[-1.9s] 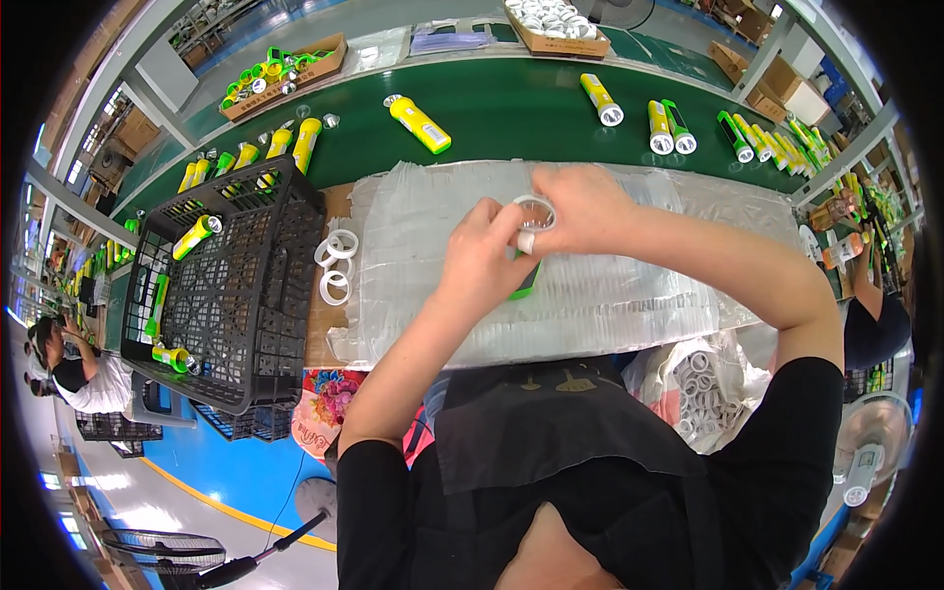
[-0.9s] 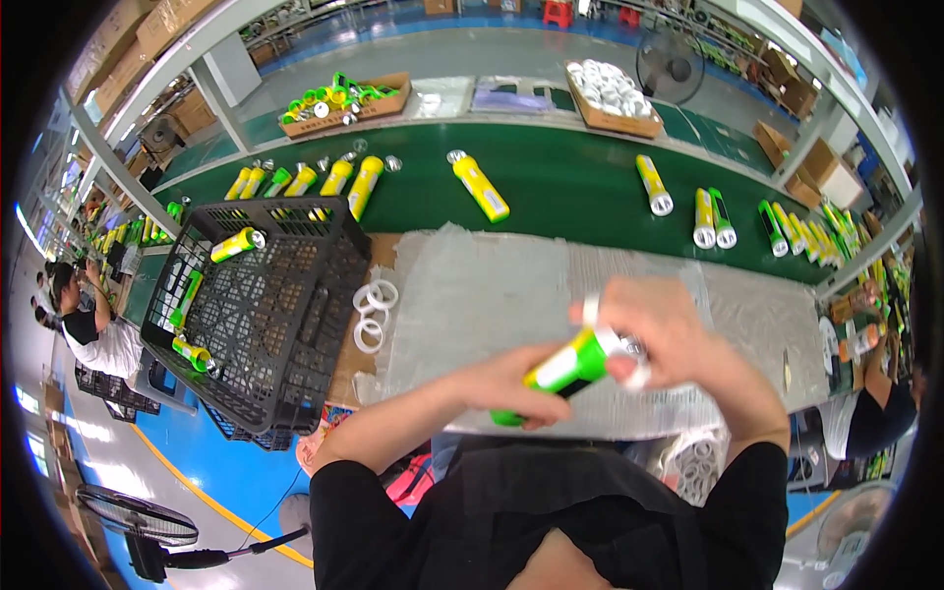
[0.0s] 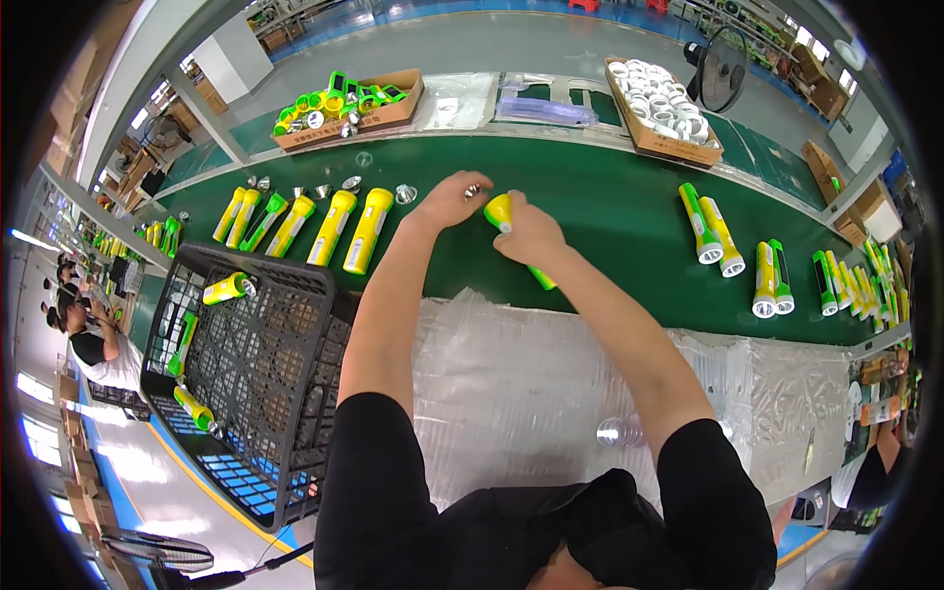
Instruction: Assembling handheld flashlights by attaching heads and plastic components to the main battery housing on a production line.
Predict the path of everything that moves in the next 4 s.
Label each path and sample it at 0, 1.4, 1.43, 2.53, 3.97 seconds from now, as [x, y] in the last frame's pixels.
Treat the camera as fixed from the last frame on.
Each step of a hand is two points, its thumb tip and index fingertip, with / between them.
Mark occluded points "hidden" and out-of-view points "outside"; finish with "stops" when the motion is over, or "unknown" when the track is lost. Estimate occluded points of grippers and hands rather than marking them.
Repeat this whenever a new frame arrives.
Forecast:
yellow and green flashlight: [519, 239] [584, 520] [578, 520] [552, 454] [564, 458]
silver reflector cup: [472, 192] [581, 546] [574, 547] [554, 488] [584, 503]
white plastic head ring: [385, 398] [385, 398] [385, 398] [536, 445] [584, 439]
left hand: [481, 191]/[494, 181] [564, 490]/[590, 461] [558, 491]/[583, 464] [535, 451]/[533, 424] [577, 430]/[566, 409]
right hand: [496, 242]/[515, 196] [571, 490]/[560, 459] [565, 492]/[553, 461] [549, 440]/[529, 394] [565, 437]/[595, 382]

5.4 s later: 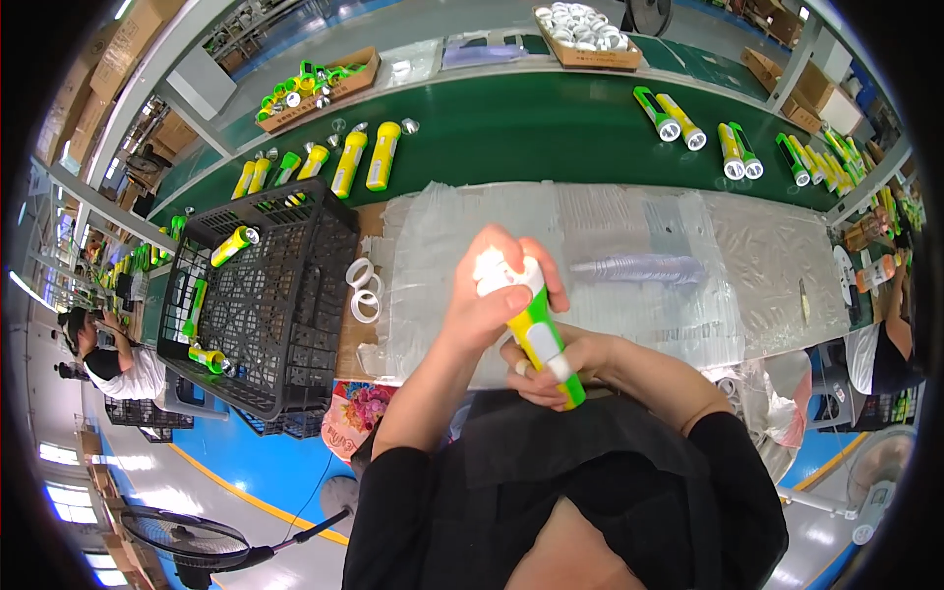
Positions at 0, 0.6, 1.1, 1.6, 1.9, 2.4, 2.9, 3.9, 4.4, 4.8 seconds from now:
yellow and green flashlight: [537, 333] [543, 271] [544, 239] [531, 167] [535, 155] [537, 164] stops
white plastic head ring: [506, 279] [528, 229] [523, 188] [501, 134] [494, 122] [501, 120] [502, 121] [505, 125] [512, 124] [504, 125]
left hand: [525, 267]/[515, 246] [511, 205]/[537, 210] [517, 178]/[532, 191] [497, 132]/[514, 132] [500, 126]/[506, 123] [503, 127]/[518, 129] [502, 127]/[517, 132] stops
right hand: [534, 367]/[525, 361] [527, 273]/[536, 269] [531, 241]/[539, 243] [531, 177]/[528, 167] [530, 158]/[529, 161] [535, 169]/[535, 175] [533, 171]/[536, 176] [537, 178]/[536, 177] [531, 175]/[539, 182] [530, 174]/[539, 181]

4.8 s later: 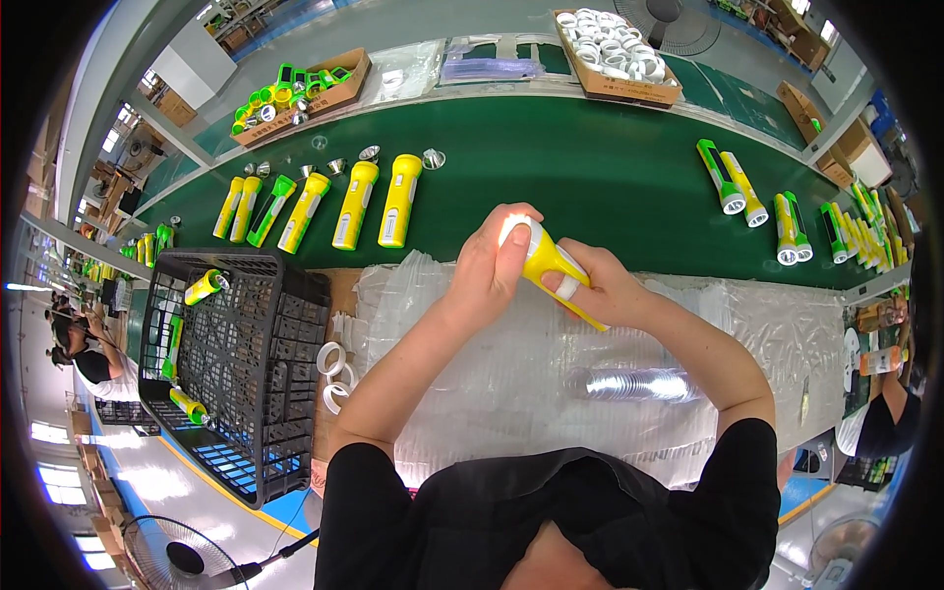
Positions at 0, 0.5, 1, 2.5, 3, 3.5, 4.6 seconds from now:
left hand: [518, 223]/[535, 218] [517, 223]/[534, 217] [520, 222]/[532, 218] [499, 228]/[533, 219] [500, 226]/[529, 220] unknown

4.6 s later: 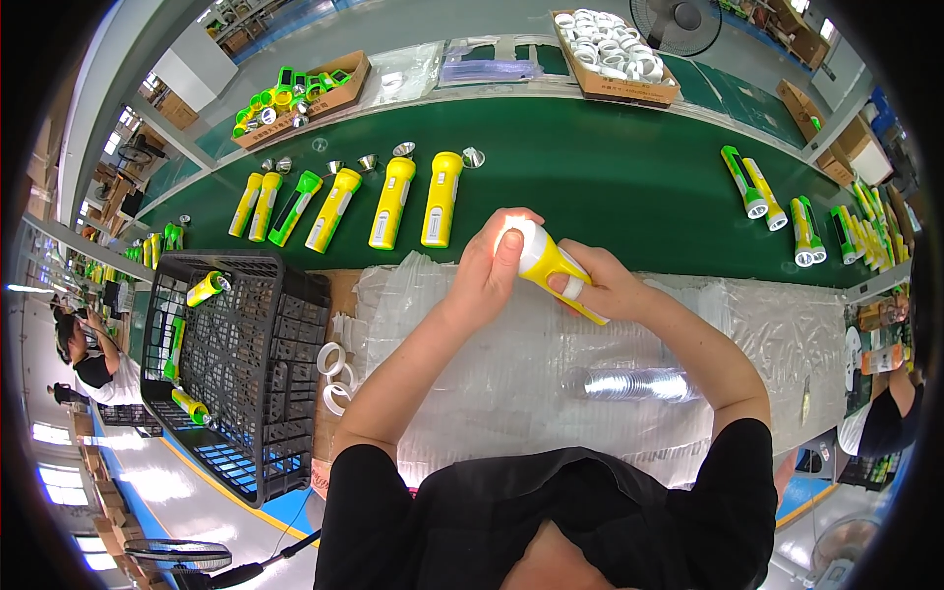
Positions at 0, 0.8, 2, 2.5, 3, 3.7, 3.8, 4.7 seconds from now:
yellow and green flashlight: [556, 271] [555, 271] [539, 239] [569, 212] [580, 271] [563, 249] [560, 238] [695, 175]
yellow and green flashlight: [441, 199] [441, 199] [441, 199] [441, 199] [441, 199] [441, 199] [441, 199] [483, 196]
silver reflector cup: hidden hidden hidden [537, 215] hidden hidden hidden [701, 205]
white plastic head ring: [519, 237] [519, 239] [496, 222] [539, 215] [551, 235] [523, 219] [517, 219] [701, 205]
left hand: [514, 227]/[534, 222] [515, 231]/[534, 223] [507, 216]/[509, 199] [554, 231]/[524, 185] [542, 228]/[552, 217] [516, 211]/[532, 201] [518, 213]/[524, 196] [485, 225]/[478, 188]
right hand: [548, 279]/[554, 279] [547, 284]/[552, 278] [594, 223]/[591, 210] [591, 234]/[588, 234] [564, 276]/[560, 259] [596, 244]/[597, 220] [598, 258]/[593, 253] [680, 199]/[692, 188]

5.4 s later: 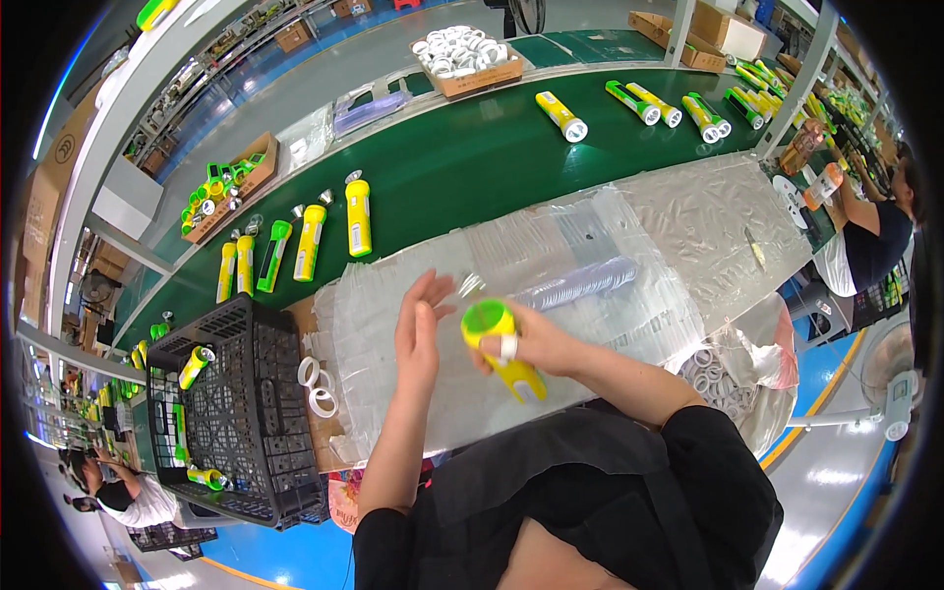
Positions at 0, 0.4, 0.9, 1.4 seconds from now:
yellow and green flashlight: [504, 351] [490, 406] [498, 412] [565, 374]
silver reflector cup: [469, 285] [455, 355] [509, 339] [561, 322]
left hand: [428, 303]/[434, 272] [454, 324]/[472, 312] [469, 373]/[495, 345] [516, 316]/[497, 278]
right hand: [480, 338]/[471, 325] [472, 392]/[457, 376] [475, 376]/[465, 351] [564, 319]/[543, 307]

